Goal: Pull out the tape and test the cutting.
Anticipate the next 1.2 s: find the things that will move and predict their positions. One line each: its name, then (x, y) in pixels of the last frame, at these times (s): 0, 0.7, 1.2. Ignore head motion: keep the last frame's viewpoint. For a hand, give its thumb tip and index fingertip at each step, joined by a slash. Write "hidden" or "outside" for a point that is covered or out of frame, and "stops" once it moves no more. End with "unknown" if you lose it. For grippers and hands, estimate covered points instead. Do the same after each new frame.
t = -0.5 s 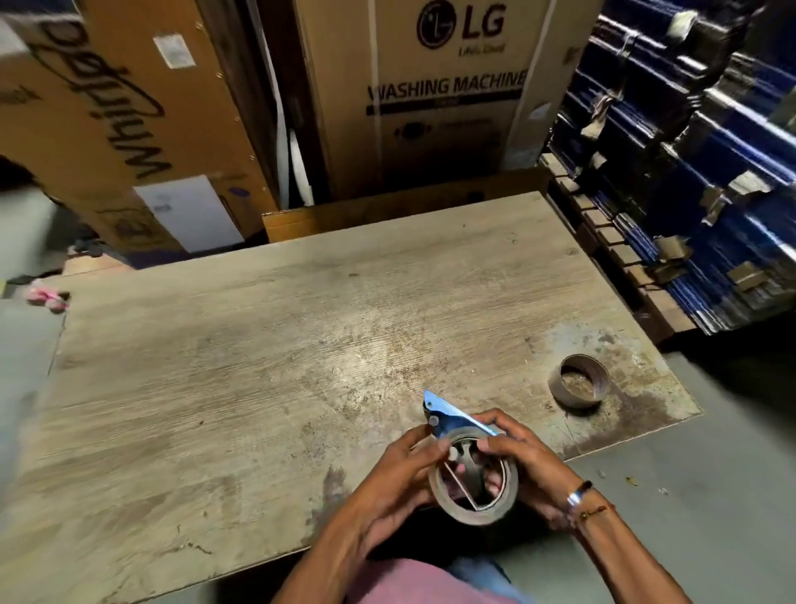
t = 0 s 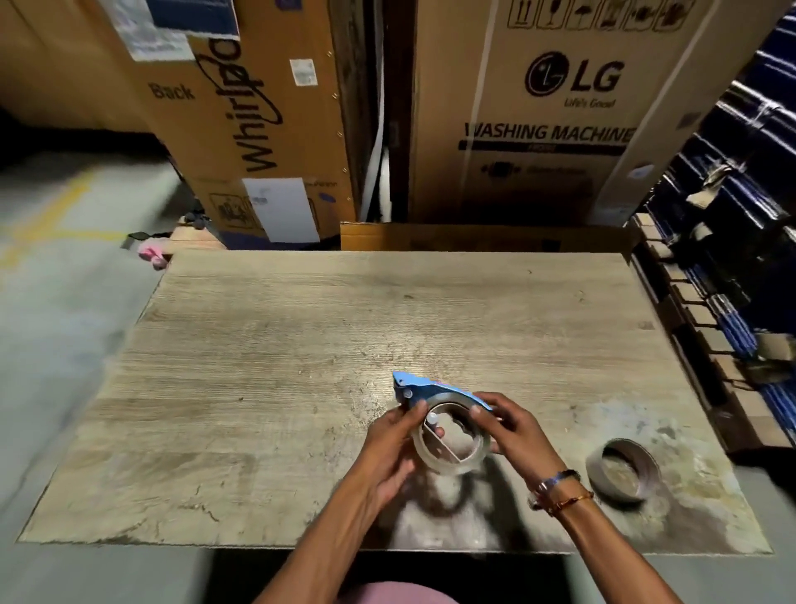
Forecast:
blue tape dispenser with tape roll: (448, 428) (447, 391) (446, 391)
left hand: (431, 409)/(437, 411) (432, 372)/(433, 381) (432, 379)/(429, 382)
right hand: (471, 411)/(464, 402) (469, 374)/(463, 372) (471, 378)/(465, 374)

